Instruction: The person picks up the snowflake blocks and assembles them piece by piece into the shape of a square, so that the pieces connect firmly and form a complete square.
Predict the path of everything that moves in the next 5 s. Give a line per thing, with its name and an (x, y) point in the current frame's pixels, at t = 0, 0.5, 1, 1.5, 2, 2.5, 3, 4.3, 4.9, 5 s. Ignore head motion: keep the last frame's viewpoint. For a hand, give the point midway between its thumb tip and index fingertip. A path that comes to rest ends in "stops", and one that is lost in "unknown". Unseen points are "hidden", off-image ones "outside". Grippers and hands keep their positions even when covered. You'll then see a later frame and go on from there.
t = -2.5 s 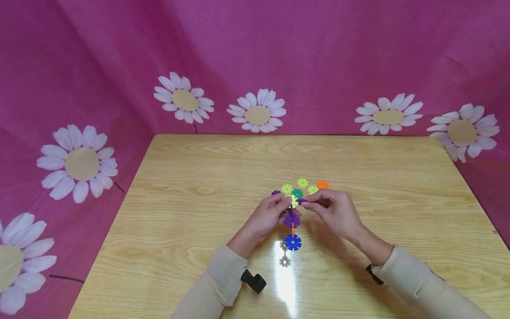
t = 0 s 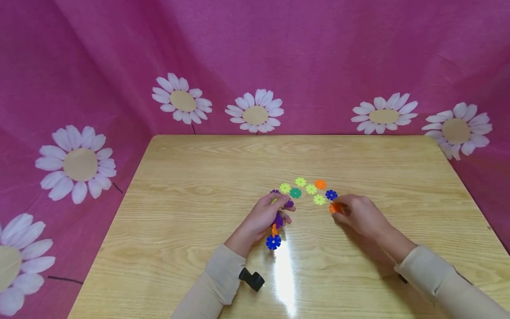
orange snowflake block: (335, 208) (322, 201) (306, 205) (303, 205) (299, 205) stops
right hand: (333, 208) (322, 202) (308, 208) (306, 208) (303, 205) (302, 205) (301, 205) (331, 195) stops

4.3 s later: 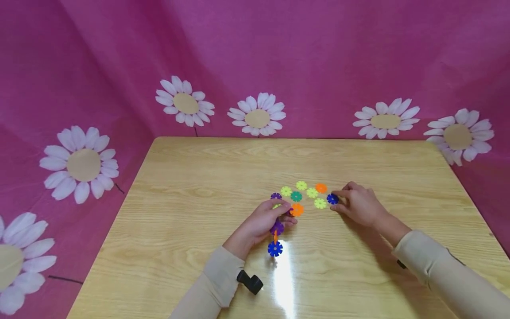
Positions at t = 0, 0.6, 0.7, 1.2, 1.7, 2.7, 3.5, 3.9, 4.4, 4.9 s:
purple snowflake block: (288, 213) (289, 212) (289, 212) (288, 209) (289, 209) hidden (281, 220) (279, 220) stops
orange snowflake block: (296, 210) (298, 209) (298, 209) (297, 207) (297, 207) (298, 210) (290, 217) (287, 216) stops
blue snowflake block: (332, 198) (334, 202) (333, 201) (318, 199) (311, 205) (307, 208) (298, 210) (295, 208) stops
left hand: (292, 204) (294, 203) (294, 203) (293, 203) (294, 201) (295, 201) (303, 207) (299, 206) (296, 207) (297, 209)
right hand: (332, 199) (331, 201) (331, 200) (319, 199) (314, 203) (311, 209) (300, 207) (306, 195) (318, 205) (318, 204)

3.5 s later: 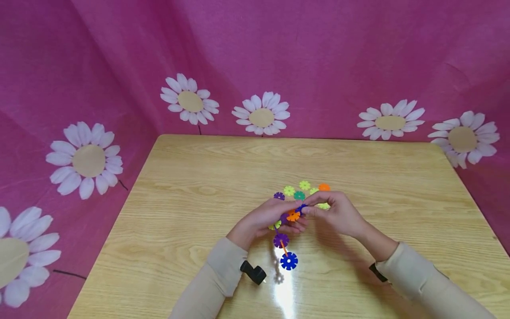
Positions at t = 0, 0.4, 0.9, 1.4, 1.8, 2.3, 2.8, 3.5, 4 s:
multicolored snowflake block assembly: (280, 232) (280, 233) (278, 234) (278, 235) (278, 235) (277, 235) (276, 237) (282, 237) (285, 246)
purple snowflake block: (284, 219) (282, 219) (280, 219) (280, 220) (280, 221) (280, 221) (280, 224) (283, 222) (283, 233)
orange snowflake block: (293, 216) (290, 215) (288, 215) (289, 217) (289, 218) (289, 218) (289, 222) (292, 217) (290, 226)
yellow snowflake block: (324, 206) (323, 205) (323, 204) (323, 204) (312, 204) (307, 205) (308, 211) (306, 205) (302, 209)
right hand: (303, 206) (309, 194) (321, 205) (321, 204) (315, 201) (308, 205) (308, 211) (307, 204) (302, 207)

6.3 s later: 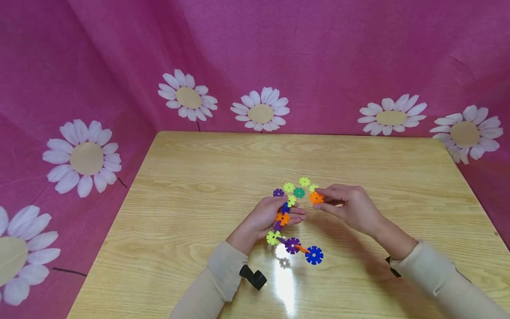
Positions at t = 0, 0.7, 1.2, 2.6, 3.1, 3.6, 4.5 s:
yellow snowflake block: (291, 200) (293, 202) (295, 204) (294, 203) (288, 208) (285, 208) (281, 206)
orange snowflake block: (316, 198) (301, 205) (301, 207) (296, 205) (295, 204) (292, 203) (288, 201)
left hand: (295, 198) (297, 199) (295, 197) (294, 199) (306, 195) (301, 199) (297, 199)
right hand: (317, 199) (306, 207) (306, 209) (301, 206) (299, 202) (305, 188) (316, 190)

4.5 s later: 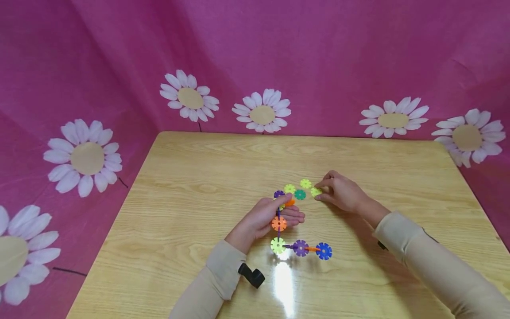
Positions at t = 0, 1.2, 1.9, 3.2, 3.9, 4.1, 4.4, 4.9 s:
purple snowflake block: (278, 234) (278, 235) (281, 237) (285, 236) (287, 235) (287, 235) (284, 237) (287, 240)
yellow snowflake block: (316, 191) (311, 197) (304, 204) (301, 202) (299, 201) stops
right hand: (316, 192) (312, 201) (305, 206) (303, 200) (302, 198) stops

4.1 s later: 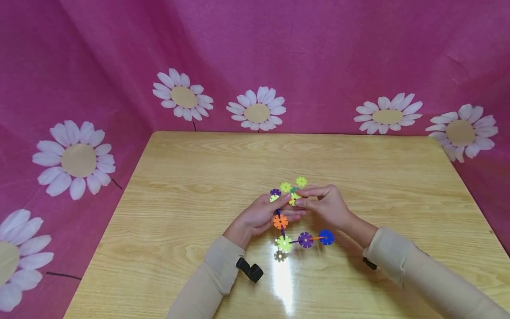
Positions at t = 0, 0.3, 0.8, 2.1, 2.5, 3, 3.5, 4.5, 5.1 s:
multicolored snowflake block assembly: (290, 232) (287, 234) (291, 237) (280, 235) stops
purple snowflake block: (283, 233) (280, 235) (283, 238) (271, 239) stops
orange snowflake block: (280, 222) (278, 224) (280, 227) (271, 228) stops
blue snowflake block: (277, 212) (276, 213) (277, 216) (269, 218) stops
yellow snowflake block: (273, 198) (273, 200) (279, 209) (271, 211) stops
orange snowflake block: hidden (287, 203) hidden (277, 206) stops
yellow snowflake block: (301, 182) (301, 182) (301, 182) (301, 179) (301, 181) (302, 183) (305, 189) (297, 195) (295, 199)
right hand: (297, 195) (294, 196) (294, 195) (300, 180) (303, 180) (304, 184) (306, 191) (302, 193) (302, 197)

